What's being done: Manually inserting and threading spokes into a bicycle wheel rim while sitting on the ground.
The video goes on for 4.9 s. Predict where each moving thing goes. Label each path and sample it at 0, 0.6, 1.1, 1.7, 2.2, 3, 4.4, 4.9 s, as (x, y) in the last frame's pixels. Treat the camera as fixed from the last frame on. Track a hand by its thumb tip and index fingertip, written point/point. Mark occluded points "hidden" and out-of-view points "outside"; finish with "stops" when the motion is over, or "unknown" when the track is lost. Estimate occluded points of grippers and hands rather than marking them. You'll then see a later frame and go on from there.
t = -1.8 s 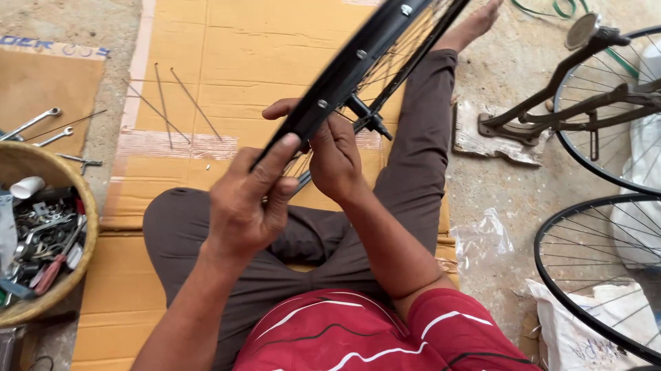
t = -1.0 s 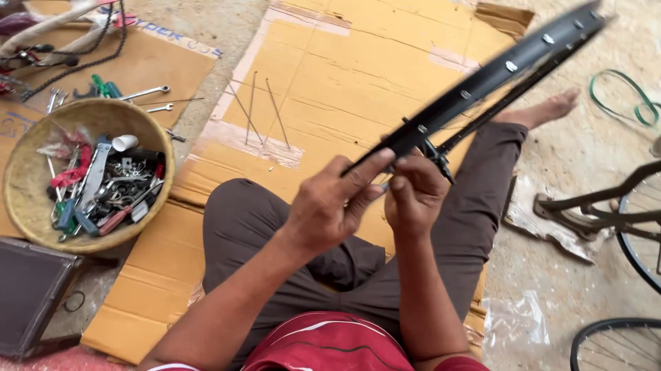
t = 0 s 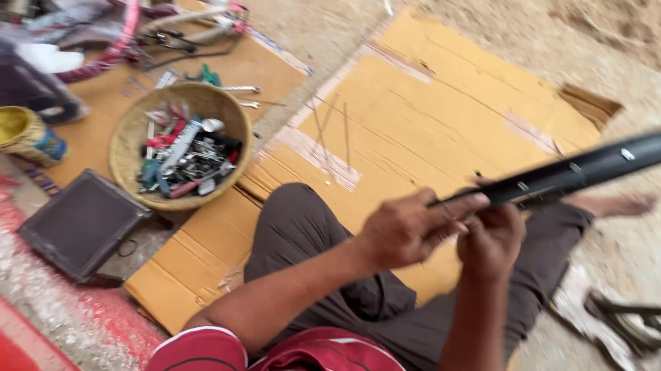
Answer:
black spoked bicycle wheel: (501, 198) (501, 213) (488, 212) (499, 199) (502, 190) (520, 197) (496, 191) (485, 185)
left hand: (463, 232)/(479, 200) (468, 254)/(481, 226) (484, 258)/(503, 221) (479, 235)/(493, 205) (468, 223)/(487, 188) (469, 236)/(467, 167) (433, 227)/(484, 193) (450, 225)/(469, 188)
right hand: (461, 216)/(468, 191) (472, 207)/(478, 204) (489, 200)/(488, 191) (464, 208)/(475, 192) (453, 189)/(459, 174) (514, 211)/(501, 183) (543, 213)/(545, 183) (492, 211)/(480, 187)

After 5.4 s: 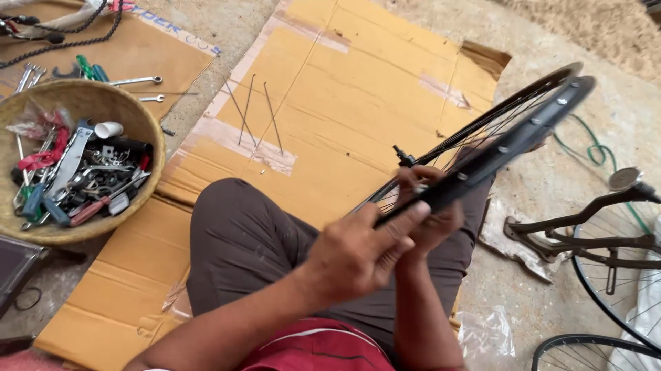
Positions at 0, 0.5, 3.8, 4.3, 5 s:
black spoked bicycle wheel: (429, 177) (419, 183) (429, 199) (435, 189) (444, 189)
left hand: (406, 240)/(422, 202) (389, 237)/(403, 203) (388, 233)/(401, 214) (459, 242)/(469, 206) (402, 239)/(419, 202)
right hand: (394, 178)/(412, 167) (405, 204)/(421, 197) (452, 175)/(451, 149) (453, 197)/(446, 181) (429, 211)/(413, 182)

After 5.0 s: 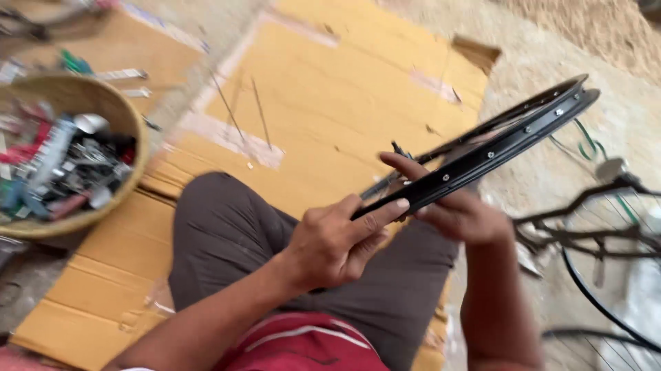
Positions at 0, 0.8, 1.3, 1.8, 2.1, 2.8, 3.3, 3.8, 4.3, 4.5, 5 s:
black spoked bicycle wheel: (426, 177) (395, 137) (388, 140) (381, 136) (386, 136) (450, 161) (436, 162) (422, 161) (418, 173) (419, 185) (417, 183)
small round metal spoke wrench: hidden (408, 191) (394, 152) (389, 170) (401, 171) (420, 149) (408, 158) (398, 166) (408, 161) (411, 171) (415, 171)
left hand: (383, 228)/(399, 192) (390, 224)/(377, 169) (370, 195)/(345, 133) (380, 205)/(361, 151) (383, 210)/(363, 154) (386, 201)/(417, 167) (390, 199)/(410, 166) (376, 187)/(392, 154) (400, 220)/(414, 180) (400, 222)/(416, 185) (403, 232)/(419, 198)
right hand: (411, 199)/(395, 170) (398, 182)/(408, 167) (390, 180)/(387, 157) (377, 179)/(377, 170) (413, 179)/(410, 163) (417, 174)/(419, 151) (383, 143)/(384, 136) (369, 136)/(376, 123) (407, 162)/(427, 158) (445, 189)/(435, 169) (406, 164)/(414, 150)

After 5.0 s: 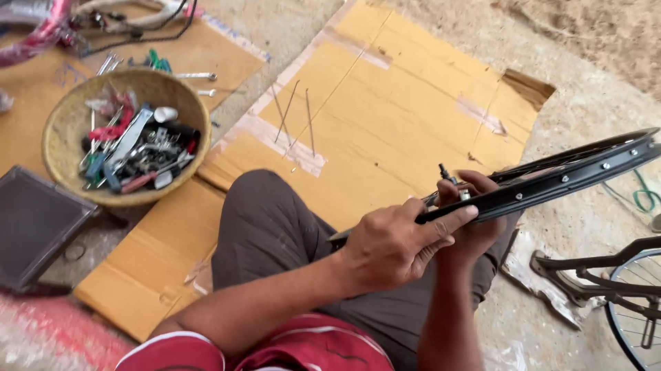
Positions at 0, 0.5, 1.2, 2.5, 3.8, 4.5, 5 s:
black spoked bicycle wheel: (467, 201) (454, 191) (474, 180) (476, 175) (487, 195) stops
small round metal spoke wrench: (464, 193) (466, 173) hidden (460, 187) (437, 226) (447, 227) (446, 228)
left hand: (449, 242)/(471, 208) (450, 228)/(466, 190) (418, 212)/(440, 183) (438, 231)/(435, 169) (423, 236)/(445, 206) (434, 242)/(453, 208) (429, 244)/(451, 213)
right hand: (456, 185)/(466, 173) (461, 179)/(476, 185) (426, 186)/(451, 139) (487, 211)/(444, 185) (424, 203)/(444, 184) (424, 206)/(431, 194) (456, 229)/(438, 202)

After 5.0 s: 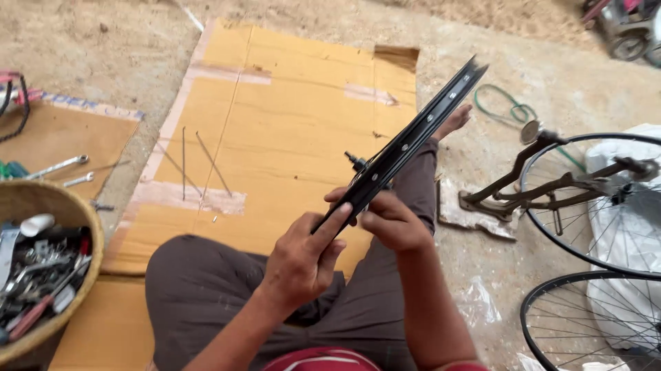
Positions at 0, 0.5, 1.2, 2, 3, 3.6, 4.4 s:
black spoked bicycle wheel: (374, 177) (372, 185) (362, 176) (376, 180) (344, 163) (354, 163) (363, 177)
small round metal spoke wrench: (353, 220) (351, 207) (332, 197) (373, 194) (368, 178) (381, 208) (367, 225)
left hand: (342, 243)/(346, 208) (336, 234)/(343, 201) (312, 220)/(317, 190) (365, 235)/(343, 183) (347, 219)/(312, 172) (342, 234)/(321, 192) (353, 247)/(339, 211)
right hand: (360, 218)/(338, 199) (337, 220)/(330, 198) (314, 185)/(321, 175) (364, 228)/(359, 211) (358, 204)/(351, 185) (366, 189)/(368, 183) (347, 221)/(340, 221)

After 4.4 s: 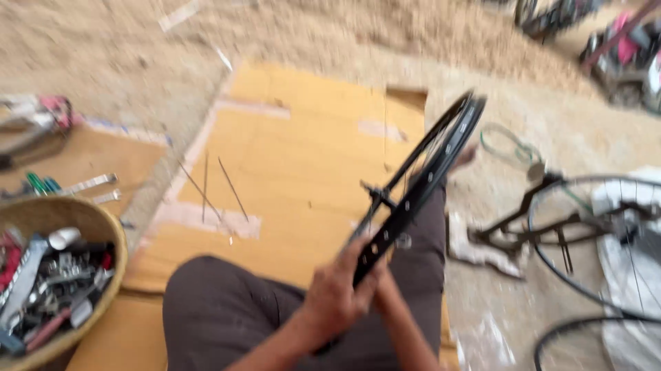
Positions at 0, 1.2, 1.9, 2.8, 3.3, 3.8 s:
black spoked bicycle wheel: (390, 204) (369, 177) (357, 189) (360, 123) (396, 151) (268, 165)
left hand: (379, 269)/(367, 235) (329, 129)/(338, 129) (315, 155)/(321, 156) (267, 308)/(295, 233) (393, 161)/(379, 119) (361, 195)/(363, 177)
right hand: (365, 248)/(359, 247) (394, 152)/(370, 170) (374, 176)/(379, 187) (376, 124)/(379, 140) (372, 181)/(369, 169) (569, 221)/(562, 228)

